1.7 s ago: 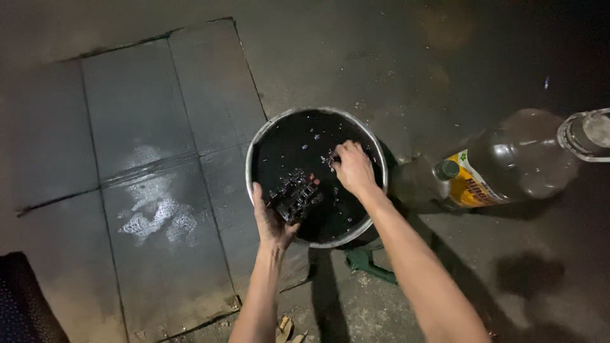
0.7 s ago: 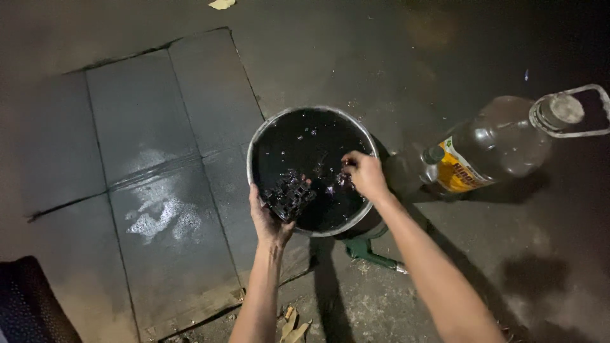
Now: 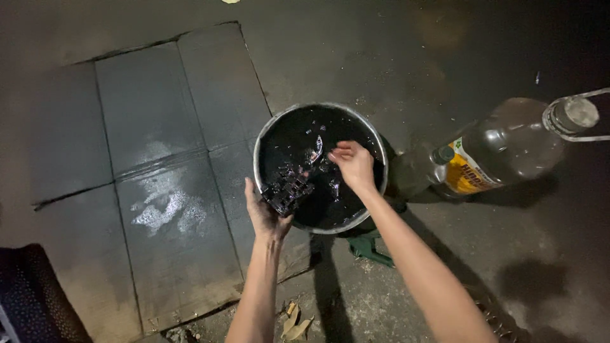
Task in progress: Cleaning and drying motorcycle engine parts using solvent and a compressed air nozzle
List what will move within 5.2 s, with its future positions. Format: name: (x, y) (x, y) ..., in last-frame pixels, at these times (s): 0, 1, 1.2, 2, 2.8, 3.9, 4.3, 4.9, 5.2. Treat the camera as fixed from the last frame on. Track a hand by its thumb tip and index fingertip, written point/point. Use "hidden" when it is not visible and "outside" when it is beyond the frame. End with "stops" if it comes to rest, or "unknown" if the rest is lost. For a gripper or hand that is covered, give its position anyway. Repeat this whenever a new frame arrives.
bunch of curved metal engine parts: (287, 190) (284, 184) (287, 184) (283, 191) (300, 190) (296, 176) (317, 157) (323, 162) (231, 159)
green compressed air gun: (365, 249) (365, 249) (365, 249) (365, 249) (365, 249) (365, 249) (365, 249) (387, 270) (360, 243)
left hand: (244, 173)/(276, 170) (237, 167)/(273, 169) (239, 167)/(275, 168) (237, 170)/(274, 167) (252, 169)/(284, 163) (312, 167)/(297, 166) (336, 175)/(301, 134) (335, 183)/(310, 140) (259, 178)/(215, 143)
right hand: (330, 159)/(338, 146) (334, 193)/(338, 185) (328, 214)/(330, 197) (337, 172)/(342, 160) (318, 178)/(320, 168) (336, 165)/(337, 163) (362, 221)/(359, 210) (396, 284)/(402, 285) (339, 253)/(345, 251)

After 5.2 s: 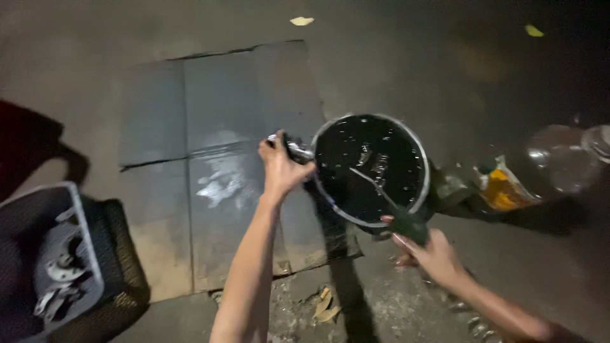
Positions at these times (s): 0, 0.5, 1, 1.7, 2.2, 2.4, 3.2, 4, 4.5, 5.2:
bunch of curved metal engine parts: (295, 149) (234, 173) (245, 177) (236, 178) (229, 175) (228, 173) (236, 187) (230, 187) (234, 183) (236, 187)
green compressed air gun: (408, 227) (283, 208) (277, 203) (275, 201) (295, 214) (295, 225) (283, 219) (287, 217) (292, 222) (286, 194)
left hand: (315, 169)/(284, 134) (255, 189)/(222, 161) (266, 195)/(225, 164) (259, 193)/(218, 168) (252, 181)/(212, 169) (249, 176)/(215, 172) (242, 168)/(232, 181) (230, 166)/(238, 175) (238, 164)/(237, 174) (243, 178)/(238, 174)
right hand: (384, 238)/(388, 238) (283, 221)/(290, 229) (274, 216)/(285, 223) (274, 218)/(285, 224) (293, 235)/(302, 233) (300, 236)/(307, 232) (284, 237)/(293, 218) (290, 229)/(300, 221) (297, 230)/(305, 220) (288, 211)/(296, 211)

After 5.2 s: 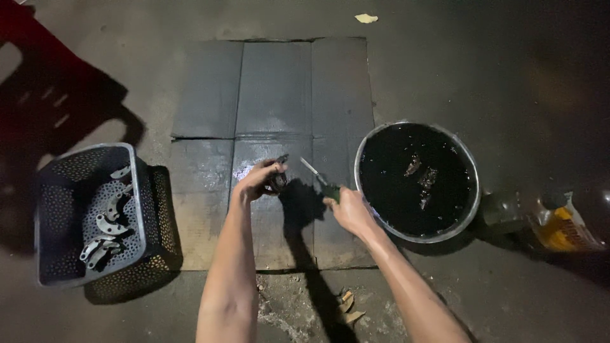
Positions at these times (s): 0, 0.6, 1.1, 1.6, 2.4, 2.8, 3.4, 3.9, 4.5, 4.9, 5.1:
bunch of curved metal engine parts: (275, 175) (274, 167) (268, 159) (259, 154) (275, 154) (366, 140) (400, 173) (421, 182) (419, 182) (416, 180) (415, 178)
green compressed air gun: (330, 191) (327, 191) (331, 210) (329, 194) (391, 287) (438, 290) stops
small clear solvent squeeze bottle: (505, 210) (505, 210) (505, 210) (505, 210) (505, 210) (505, 210) (496, 210) (523, 200) (542, 218) (547, 223) (544, 234)
left hand: (286, 168)/(279, 163) (270, 148)/(273, 155) (258, 141)/(265, 152) (277, 154)/(258, 148) (291, 164)/(267, 148) (384, 159)/(360, 129) (406, 196)/(387, 148) (423, 207)/(409, 156) (423, 207)/(408, 157) (422, 205)/(404, 156) (422, 202)/(402, 153)
right hand: (326, 209)/(332, 209) (323, 208)/(331, 206) (327, 220)/(337, 220) (323, 212)/(331, 215) (402, 308)/(405, 284) (489, 225)/(527, 231) (495, 215)/(498, 193) (508, 199)/(512, 194) (529, 209)/(531, 205) (532, 219)/(536, 218) (533, 233)/(535, 230)

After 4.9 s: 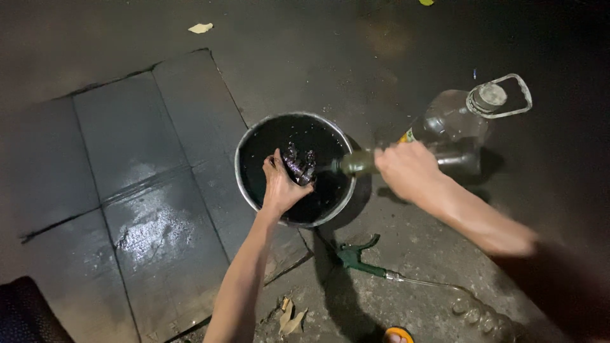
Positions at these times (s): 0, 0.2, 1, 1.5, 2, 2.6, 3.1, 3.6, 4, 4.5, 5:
bunch of curved metal engine parts: (297, 168) (295, 167) (304, 167) (300, 163) (299, 164) (288, 167) (289, 169) (286, 166) (287, 159) (302, 144) (301, 150)
small clear solvent squeeze bottle: (405, 160) (408, 170) (405, 160) (412, 176) (407, 173) (411, 171) (406, 179) (408, 183) (412, 203) (386, 160) (387, 163)
left hand: (312, 188)/(278, 150) (310, 186)/(274, 149) (316, 188)/(286, 149) (316, 179)/(286, 148) (315, 184)/(286, 149) (290, 161)/(287, 162) (285, 159)/(288, 161) (287, 149)/(283, 159) (281, 128)/(287, 139) (321, 159)/(289, 119) (317, 163)/(289, 126)
right hand: (387, 165)/(390, 162) (394, 175)/(394, 172) (388, 162)/(388, 157) (398, 176)/(397, 169) (396, 174)/(389, 160) (393, 184)/(390, 169) (391, 179)/(389, 173) (393, 186)/(389, 172) (403, 214)/(397, 197) (378, 166)/(388, 173) (375, 276)/(373, 254)

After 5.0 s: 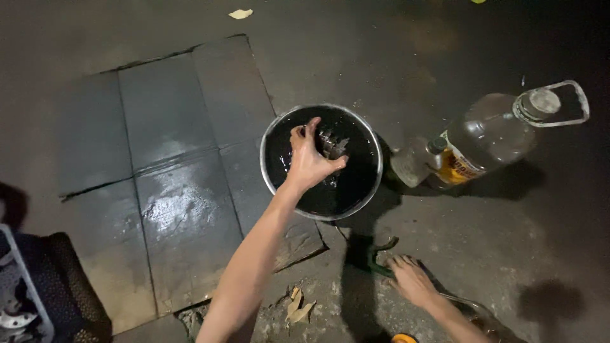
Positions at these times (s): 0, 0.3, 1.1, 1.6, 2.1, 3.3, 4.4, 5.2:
bunch of curved metal engine parts: (327, 144) (328, 140) (194, 185) (194, 188) (198, 186) (213, 185) (192, 198) (189, 186)
green compressed air gun: (370, 260) (393, 282) (246, 181) (238, 212) (242, 206) (230, 205) (248, 221) (242, 210)
left hand: (342, 159)/(318, 118) (343, 154)/(312, 116) (219, 197)/(180, 171) (216, 201)/(177, 177) (220, 200)/(182, 174) (232, 197)/(188, 173) (187, 176)/(187, 188) (194, 179)/(184, 185)
right hand: (388, 281)/(388, 259) (405, 296)/(411, 289) (254, 192)/(266, 203) (249, 226)/(264, 240) (246, 218)/(257, 233) (243, 217)/(252, 223) (264, 236)/(274, 238) (258, 221)/(272, 226)

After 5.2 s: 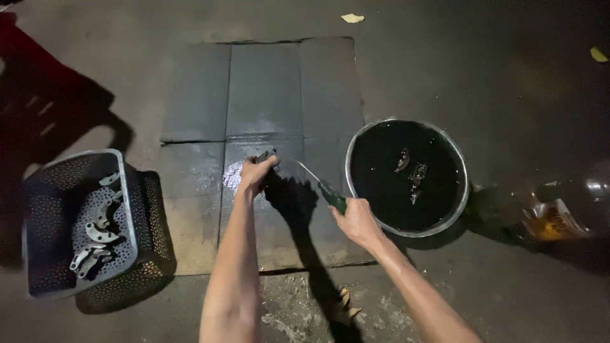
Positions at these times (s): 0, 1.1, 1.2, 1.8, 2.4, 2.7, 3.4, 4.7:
green compressed air gun: (334, 198) (317, 197) (319, 201) (325, 211) (329, 207) (319, 193) (332, 205) (338, 195)
left hand: (274, 158)/(259, 160) (261, 151)/(262, 158) (258, 150)/(260, 156) (255, 148)/(259, 155) (269, 150)/(271, 158) (269, 156)/(272, 160) (269, 149)/(256, 146) (265, 152)/(266, 159)
right hand: (332, 213)/(342, 222) (316, 210)/(326, 213) (315, 214)/(325, 219) (327, 223)/(334, 227) (326, 223)/(333, 227) (319, 209)/(325, 218) (323, 217)/(337, 222) (335, 213)/(345, 219)

